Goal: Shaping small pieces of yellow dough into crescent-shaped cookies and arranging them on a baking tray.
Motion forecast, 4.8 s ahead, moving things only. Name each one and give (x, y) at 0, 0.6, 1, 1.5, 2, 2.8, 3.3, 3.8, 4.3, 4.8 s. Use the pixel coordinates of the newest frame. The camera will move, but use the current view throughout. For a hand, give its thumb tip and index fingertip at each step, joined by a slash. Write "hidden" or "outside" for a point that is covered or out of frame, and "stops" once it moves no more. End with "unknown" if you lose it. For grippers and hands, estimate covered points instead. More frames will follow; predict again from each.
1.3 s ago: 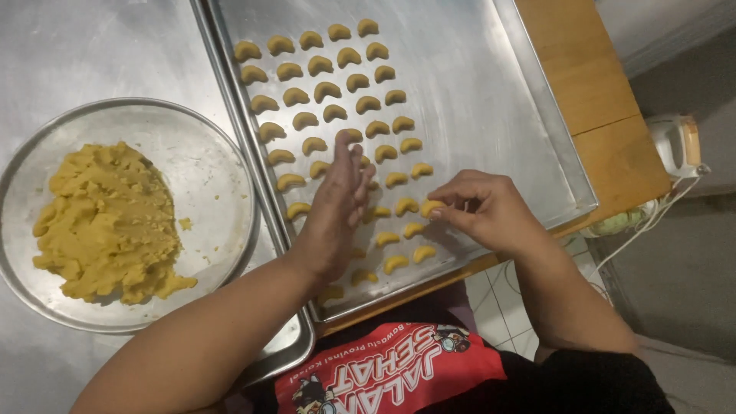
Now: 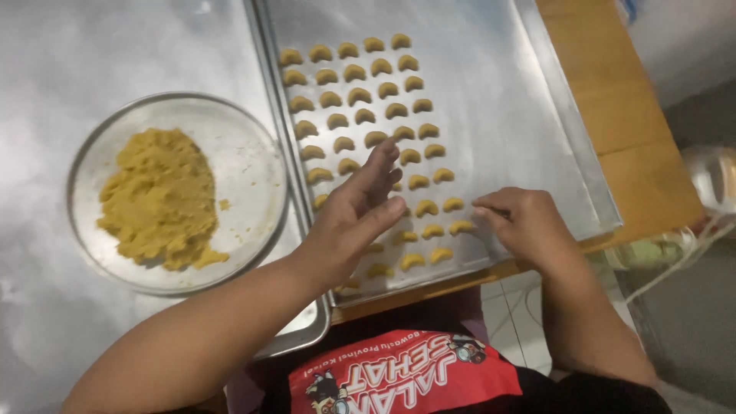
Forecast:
small piece of yellow dough: hidden hidden hidden hidden (145, 183) (126, 191) (114, 196) (110, 200) (168, 209) (267, 203)
left hand: (398, 205)/(387, 148) (3, 163)/(14, 134) (46, 160)/(64, 139) (55, 163)/(77, 144) (50, 172)/(149, 132) (77, 167)/(128, 127) (52, 161)/(84, 129) outside/(78, 124) (34, 192)/(142, 137) (136, 185)/(236, 140)
right hand: (475, 209)/(472, 200) (264, 199)/(243, 191) (196, 175)/(173, 163) (218, 175)/(213, 173) (213, 212)/(147, 189) (114, 198)/(73, 126) (235, 184)/(221, 175) (184, 201)/(188, 200) (136, 182)/(142, 136) (191, 251)/(154, 142)

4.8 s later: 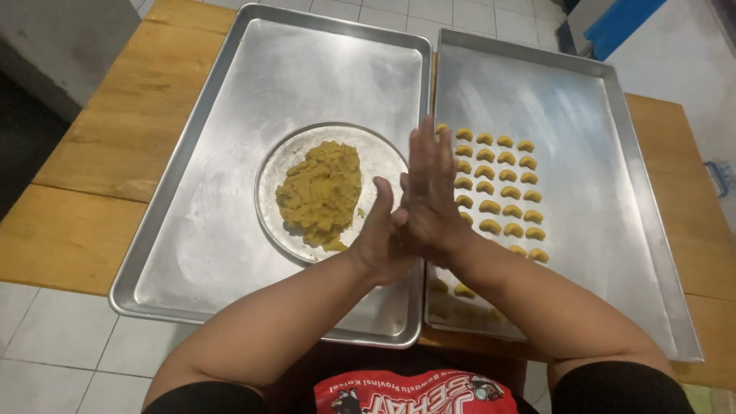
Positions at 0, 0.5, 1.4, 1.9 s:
small piece of yellow dough: (427, 214) (537, 238) hidden hidden
left hand: (369, 167)/(425, 165) (527, 156)/(582, 175) (505, 218)/(555, 188) (495, 186)/(518, 189)
right hand: (381, 223)/(402, 145) (542, 216)/(592, 138) (509, 201)/(567, 163) (505, 261)/(559, 188)

